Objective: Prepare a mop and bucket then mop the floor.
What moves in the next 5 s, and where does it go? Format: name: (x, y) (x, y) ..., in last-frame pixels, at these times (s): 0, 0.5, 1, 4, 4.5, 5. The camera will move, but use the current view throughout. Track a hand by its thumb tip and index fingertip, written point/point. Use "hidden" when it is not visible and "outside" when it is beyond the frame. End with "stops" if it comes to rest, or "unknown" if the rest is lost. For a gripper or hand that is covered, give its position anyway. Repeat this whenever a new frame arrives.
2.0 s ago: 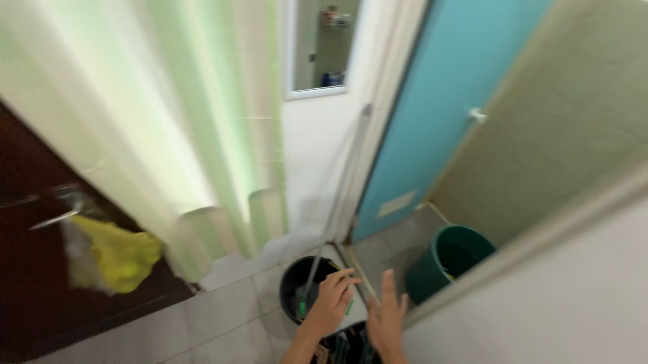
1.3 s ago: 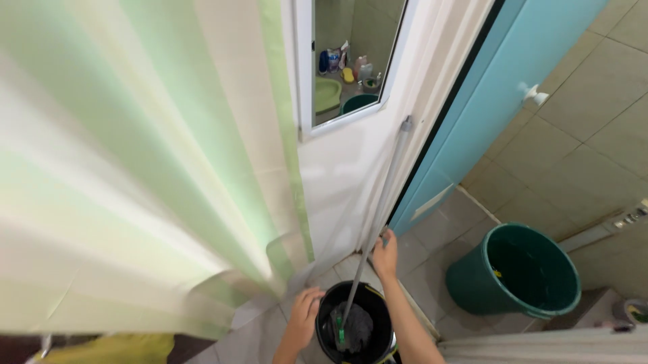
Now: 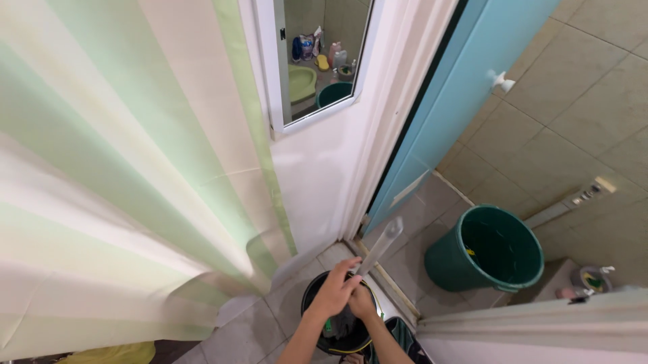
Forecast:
mop with grey pole and green head: (359, 273) (490, 297) (499, 287) hidden hidden (504, 333)
black bucket with yellow handle: (337, 313) (337, 313) (337, 313) (337, 313) (365, 262) (367, 257)
left hand: (358, 279)/(358, 261) (319, 299)/(323, 292) (404, 309)/(401, 300) (315, 297)/(324, 294) (301, 289)/(286, 274) (302, 283)/(294, 287)
right hand: (343, 290)/(342, 284) (447, 291)/(454, 293) (470, 291)/(475, 293) unknown

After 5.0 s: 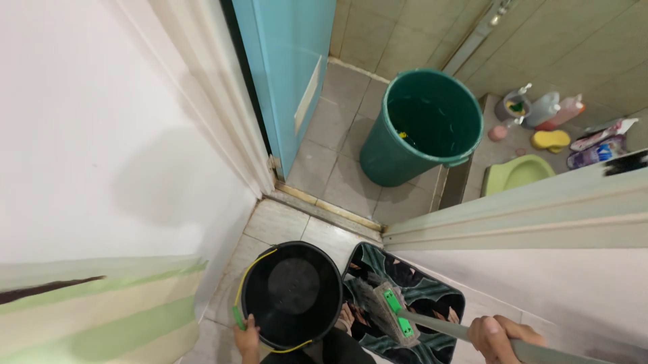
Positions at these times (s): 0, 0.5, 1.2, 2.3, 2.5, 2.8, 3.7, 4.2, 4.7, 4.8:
mop with grey pole and green head: (471, 335) (540, 351) (534, 262) (579, 141) (574, 117) (614, 104) (633, 65) (629, 70) (626, 68) (622, 71)
black bucket with yellow handle: (291, 295) (294, 328) (334, 241) (417, 97) (419, 59) (438, 30) outside outside outside outside
left hand: (253, 312)/(247, 319) (298, 308)/(297, 324) (331, 225)/(324, 238) (393, 106)/(389, 125) (392, 84)/(390, 106) (404, 64)/(406, 80) (438, 36)/(438, 48) (431, 34)/(431, 46) (423, 39)/(423, 49) (421, 39)/(421, 48)
right hand: (492, 321)/(501, 353) (519, 318)/(515, 348) (497, 241)/(487, 261) (524, 131)/(520, 153) (527, 110)/(519, 129) (572, 95)/(560, 110) (591, 62)/(587, 77) (602, 61)/(594, 76) (613, 55)/(598, 70) (609, 57)/(596, 72)

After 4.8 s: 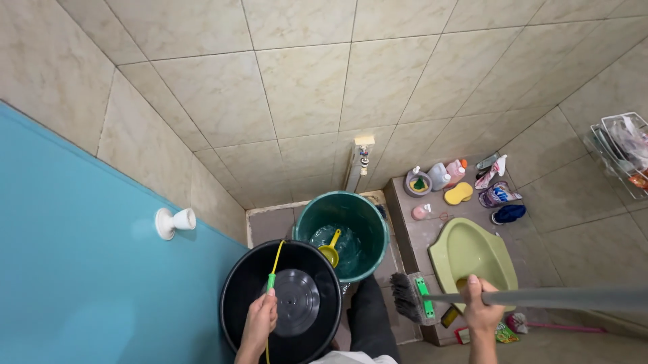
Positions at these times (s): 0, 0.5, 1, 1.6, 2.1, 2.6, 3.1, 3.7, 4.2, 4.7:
mop with grey pole and green head: (491, 298) (484, 297) (494, 292) (541, 259) (564, 196) (550, 146) (497, 127) (469, 126) (458, 117) (442, 126)
black bucket with yellow handle: (281, 302) (218, 296) (255, 274) (436, 219) (435, 192) (417, 163) (401, 135) (394, 127) (391, 132) (382, 126)
left hand: (271, 291)/(273, 307) (270, 288)/(271, 306) (288, 286)/(287, 306) (350, 279)/(350, 293) (373, 245)/(375, 255) (373, 218)/(375, 219) (369, 210)/(371, 208) (351, 201)/(354, 201) (351, 219)/(339, 219) (353, 217)/(341, 220)
right hand: (474, 277)/(467, 293) (473, 277)/(467, 293) (478, 275)/(474, 292) (529, 241)/(525, 262) (565, 181)/(566, 204) (589, 129)/(594, 154) (540, 108)/(547, 127) (494, 111)/(501, 120) (469, 107)/(471, 122) (426, 131)/(429, 141)

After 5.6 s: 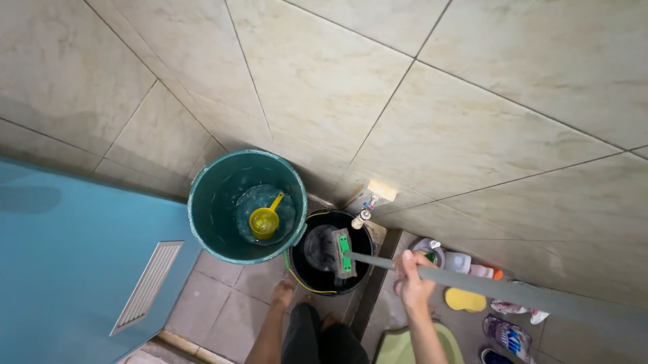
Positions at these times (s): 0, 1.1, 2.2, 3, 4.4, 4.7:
mop with grey pole and green head: (430, 274) (405, 205) (411, 187) stops
water tap handle: (370, 205) (370, 205) (370, 205) (368, 188) (327, 254) (327, 254)
left hand: (292, 280)/(291, 279) (286, 284)/(287, 283) (299, 276)/(301, 270) (308, 267)/(314, 261) (316, 258)/(326, 259) (322, 261)/(329, 260)
right hand: (408, 254)/(407, 273) (356, 223)/(363, 223) (351, 215)/(352, 201) (361, 193)/(365, 188) (356, 279)/(354, 267) (362, 297)/(360, 285)

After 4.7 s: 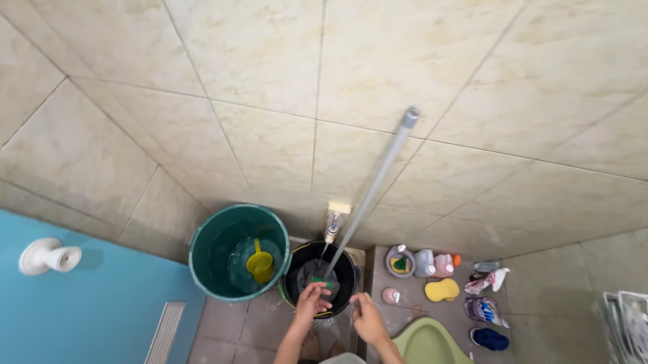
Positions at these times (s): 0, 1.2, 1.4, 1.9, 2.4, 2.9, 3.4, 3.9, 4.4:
purple and white floor cleaner pouch: (485, 310) (485, 310) (485, 310) (485, 310) (485, 310) (439, 235) (480, 224) (482, 280) (429, 318)
left hand: (318, 287)/(324, 286) (384, 305)/(388, 303) (390, 307)/(393, 305) (389, 299)/(393, 293) (389, 262)/(393, 256) (383, 263)/(386, 253) (387, 271)/(388, 264) (370, 271)/(383, 269) (365, 306)/(379, 289)
right hand: (357, 311)/(353, 301) (415, 342)/(416, 327) (416, 345)/(418, 330) (435, 314)/(441, 303) (433, 263)/(440, 259) (441, 253)/(440, 251) (469, 260)/(463, 246) (452, 294)/(443, 285) (417, 307)/(407, 300)

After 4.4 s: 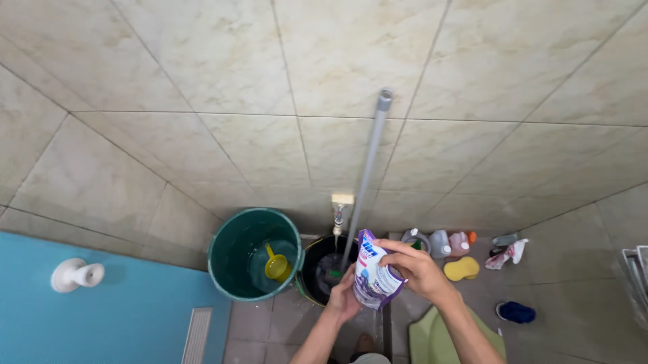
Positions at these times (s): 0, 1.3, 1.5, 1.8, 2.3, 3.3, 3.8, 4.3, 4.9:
purple and white floor cleaner pouch: (376, 273) (370, 276) (364, 278) (361, 279) (360, 278) (360, 278) (359, 278) stops
left hand: (350, 278)/(364, 260) (376, 291)/(373, 267) (379, 293)/(374, 269) (381, 294)/(374, 272) (381, 294)/(375, 274) (385, 295)/(380, 279) stops
right hand: (394, 271)/(383, 265) (404, 278)/(403, 274) (397, 278)/(395, 274) (392, 276)/(391, 273) (390, 273)/(390, 274) (389, 266)/(390, 265) stops

